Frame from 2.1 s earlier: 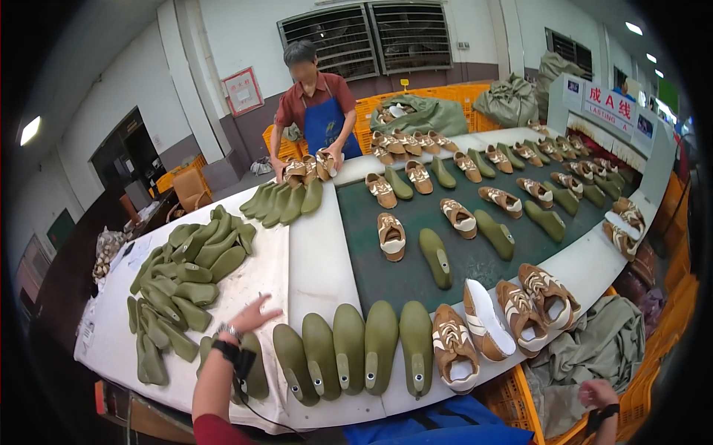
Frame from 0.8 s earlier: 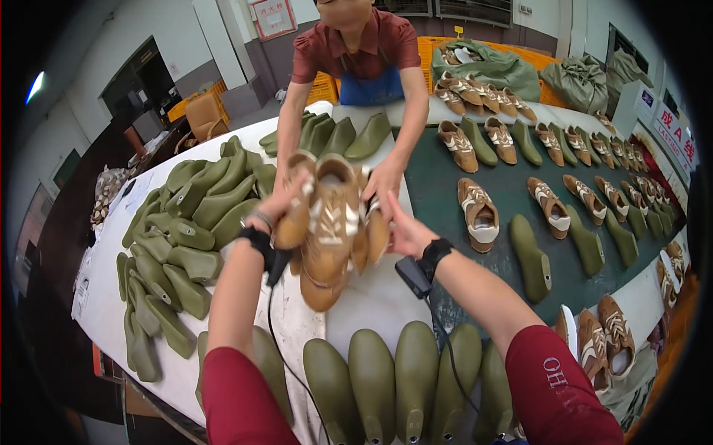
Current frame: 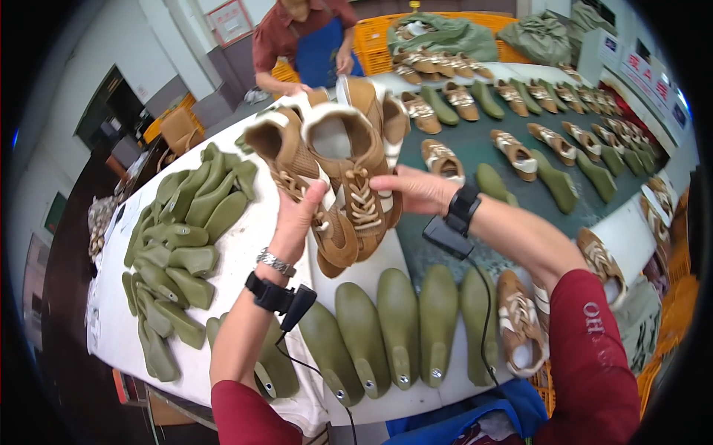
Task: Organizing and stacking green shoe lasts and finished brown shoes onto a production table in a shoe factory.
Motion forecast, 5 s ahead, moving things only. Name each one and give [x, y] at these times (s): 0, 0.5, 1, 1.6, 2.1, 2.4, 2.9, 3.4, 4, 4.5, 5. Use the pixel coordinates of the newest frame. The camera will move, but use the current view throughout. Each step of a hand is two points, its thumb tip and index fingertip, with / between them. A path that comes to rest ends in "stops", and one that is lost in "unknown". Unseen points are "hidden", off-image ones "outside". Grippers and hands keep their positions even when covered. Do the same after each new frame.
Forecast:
bunch of brown shoes: [332, 172] [608, 201] [568, 296] [584, 298] hidden hidden hidden hidden hidden hidden hidden
brown shoe with white stripes: hidden hidden hidden [607, 282] [610, 289] [635, 231] [616, 247] [642, 250] hidden hidden hidden
brown shoe with white stripes: hidden hidden hidden [627, 287] [627, 287] [627, 287] [627, 287] [627, 287] [627, 242] [628, 253] [628, 253]
pair of brown shoes: hidden hidden hidden hidden [582, 301] [582, 301] [582, 301] [582, 301] [582, 301] [579, 307] [630, 262]
brown shoe with white stripes: hidden hidden hidden [555, 314] [546, 329] [534, 331] [531, 332] [519, 346] stops
left hand: [323, 183]/[304, 164] [568, 255]/[572, 216] [529, 295]/[559, 306] [555, 297]/[577, 310] [543, 313]/[568, 321] [528, 325]/[556, 329] [526, 329]/[555, 332] [524, 225]/[514, 192] [527, 242]/[506, 211] [526, 243]/[500, 212] [537, 237]/[518, 200]
right hand: [371, 184]/[354, 178] [630, 293]/[630, 246] [605, 279]/[600, 262] [634, 266]/[628, 249] [631, 294]/[619, 270] [660, 246]/[649, 232] [627, 266]/[624, 249] [633, 291]/[634, 258] [641, 258]/[638, 245] [593, 344]/[615, 293] [652, 272]/[647, 249]

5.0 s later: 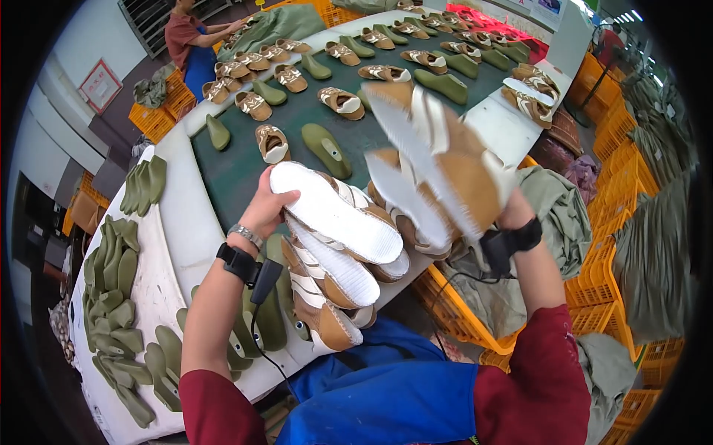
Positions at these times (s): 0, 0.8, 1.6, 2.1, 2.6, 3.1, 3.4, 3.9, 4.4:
green shoe last: [261, 307] [261, 307] [261, 307] [261, 307] [261, 307] [255, 296] [252, 267] [272, 192] [276, 190]
left hand: [299, 193]/[281, 168] [300, 228]/[295, 198] [316, 380]/[293, 338] [332, 357]/[308, 317] [269, 366]/[241, 337] [279, 341]/[267, 314] [248, 286]/[245, 274] [283, 211]/[274, 203] [288, 347]/[267, 315]
right hand: [463, 167]/[451, 144] [435, 222]/[417, 199] [444, 268]/[442, 248] [438, 251]/[429, 241] [414, 246]/[412, 220] [447, 305]/[457, 291] [445, 299]/[454, 293] [447, 304]/[454, 296] [448, 294]/[455, 288]

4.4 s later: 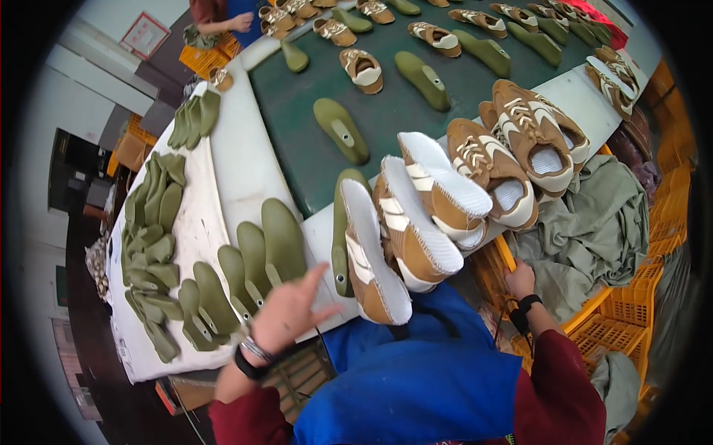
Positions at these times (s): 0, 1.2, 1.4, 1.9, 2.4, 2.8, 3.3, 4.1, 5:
brown shoe with white stripes: [373, 254] [298, 124] [302, 117] [294, 104] stops
left hand: [340, 303]/[323, 265] [309, 147]/[305, 133] [310, 135]/[306, 123] [266, 196]/[261, 163] [292, 329]/[261, 311] [358, 423]/[348, 403] [374, 434]/[363, 420] [311, 427]/[296, 410] [219, 312]/[206, 311]
right hand: [507, 269]/[515, 263] [506, 278]/[514, 272] [508, 280]/[514, 273] [508, 271]/[514, 267] [511, 263]/[517, 255] [517, 254]/[524, 243] [514, 257]/[518, 250] [517, 246]/[518, 237] [287, 328]/[282, 297]

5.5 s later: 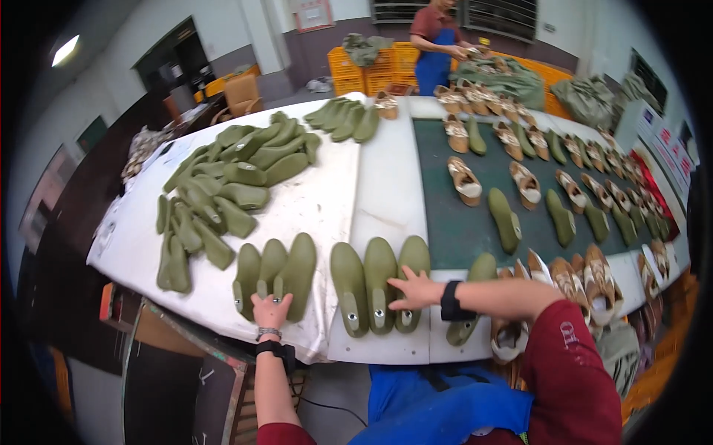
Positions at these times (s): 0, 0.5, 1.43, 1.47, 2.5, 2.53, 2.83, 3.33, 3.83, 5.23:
green shoe last: [244, 196] [244, 196] [253, 205] [248, 207] [310, 217] stops
green shoe last: [286, 168] [286, 168] [286, 168] [275, 175] [345, 154] [342, 149] [348, 152] stops
green shoe last: hidden hidden hidden hidden [282, 167] [282, 167] [273, 176] [295, 180] [355, 195] [387, 215]
green shoe last: hidden hidden [278, 158] [278, 158] [278, 158] [278, 158] [287, 157] [299, 142] [321, 136] [321, 136]
green shoe last: hidden hidden [283, 139] [283, 139] [283, 139] [283, 139] [283, 139] [283, 139] [286, 145] [345, 202]
left hand: [289, 297]/[271, 299] [306, 303]/[289, 309] [262, 202]/[269, 202] [263, 201]/[270, 204] [278, 186]/[276, 183] [267, 176]/[267, 168] [270, 168]/[263, 156] [286, 135]/[291, 145] [278, 158]/[268, 158] [338, 167]/[332, 152]
right hand: [390, 308]/[392, 279] [389, 311]/[386, 280] [281, 172]/[283, 163] [272, 173]/[275, 162] [345, 150]/[341, 146] [335, 150]/[328, 144] [296, 182]/[296, 176] [305, 188]/[314, 196] [374, 207]/[379, 215] [415, 200]/[412, 198]

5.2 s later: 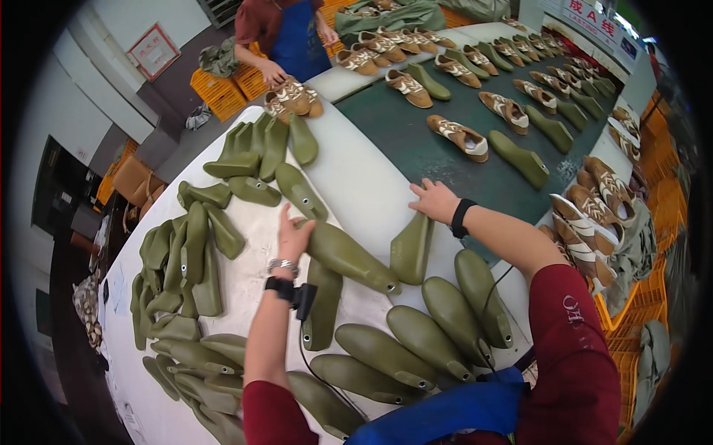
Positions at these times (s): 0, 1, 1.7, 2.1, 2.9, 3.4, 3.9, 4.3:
green shoe last: [322, 303] [322, 303] [322, 303] [322, 303] [367, 258] [363, 264] stops
green shoe last: [412, 247] [392, 220] [393, 217] [398, 224] [413, 208] [403, 210] stops
green shoe last: [351, 258] [366, 257] [366, 257] [366, 257] [386, 229] [368, 229] stops
green shoe last: [225, 231] [224, 228] [287, 278] [293, 284] [332, 253] [329, 259] stops
green shoe last: [207, 287] [207, 287] [207, 287] [207, 287] [207, 287] [221, 277] [295, 288] [299, 287]
left hand: [314, 222]/[289, 206] [251, 244]/[228, 242] [300, 323]/[272, 288] [305, 316]/[285, 294] [357, 283]/[333, 274] [242, 284]/[221, 271] [331, 305]/[314, 277] [202, 284]/[196, 275]
right hand: [422, 206]/[415, 204] [419, 242]/[408, 219] [418, 236]/[406, 215] [417, 245]/[399, 220] [400, 240]/[410, 199] [404, 245]/[412, 208] [411, 236]/[416, 204] [416, 244]/[420, 209]

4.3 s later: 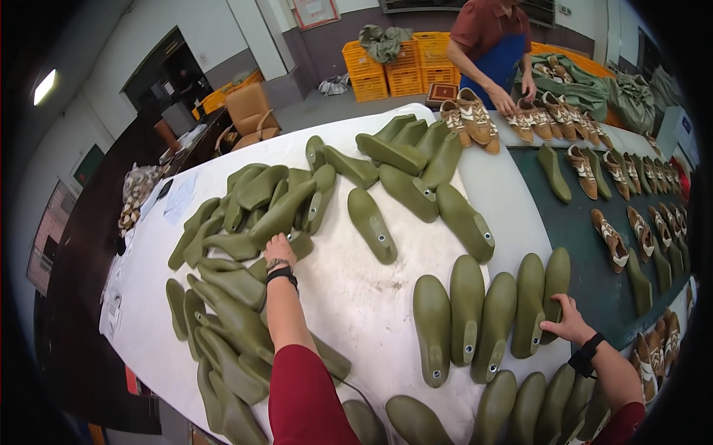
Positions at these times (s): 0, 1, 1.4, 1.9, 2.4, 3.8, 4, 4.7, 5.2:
green shoe last: [284, 251] [394, 347] stops
green shoe last: [283, 211] [294, 219] [322, 220] [465, 314] [516, 300] stops
green shoe last: [305, 348] [305, 348] [305, 348] [305, 348] [304, 343] [359, 228] stops
green shoe last: [245, 327] [245, 327] [245, 327] [245, 327] [245, 327] [279, 325] [385, 357] [443, 396] [443, 396]
green shoe last: hidden hidden hidden hidden hidden [302, 400] [302, 400] [293, 379] [365, 333]
left hand: [285, 251]/[283, 239] [308, 259]/[282, 246] [300, 237]/[327, 235] [457, 343]/[480, 348] [313, 346]/[288, 335] [285, 330]/[276, 321] [355, 341]/[359, 327] [303, 379]/[279, 375] [363, 337]/[347, 325]
right hand: [542, 329]/[556, 297] [543, 328]/[557, 297] [539, 328]/[553, 297] [532, 319]/[545, 288] [538, 314]/[549, 285] [539, 314]/[551, 284] [538, 312]/[550, 283] [543, 303]/[553, 277] [548, 301]/[554, 278]

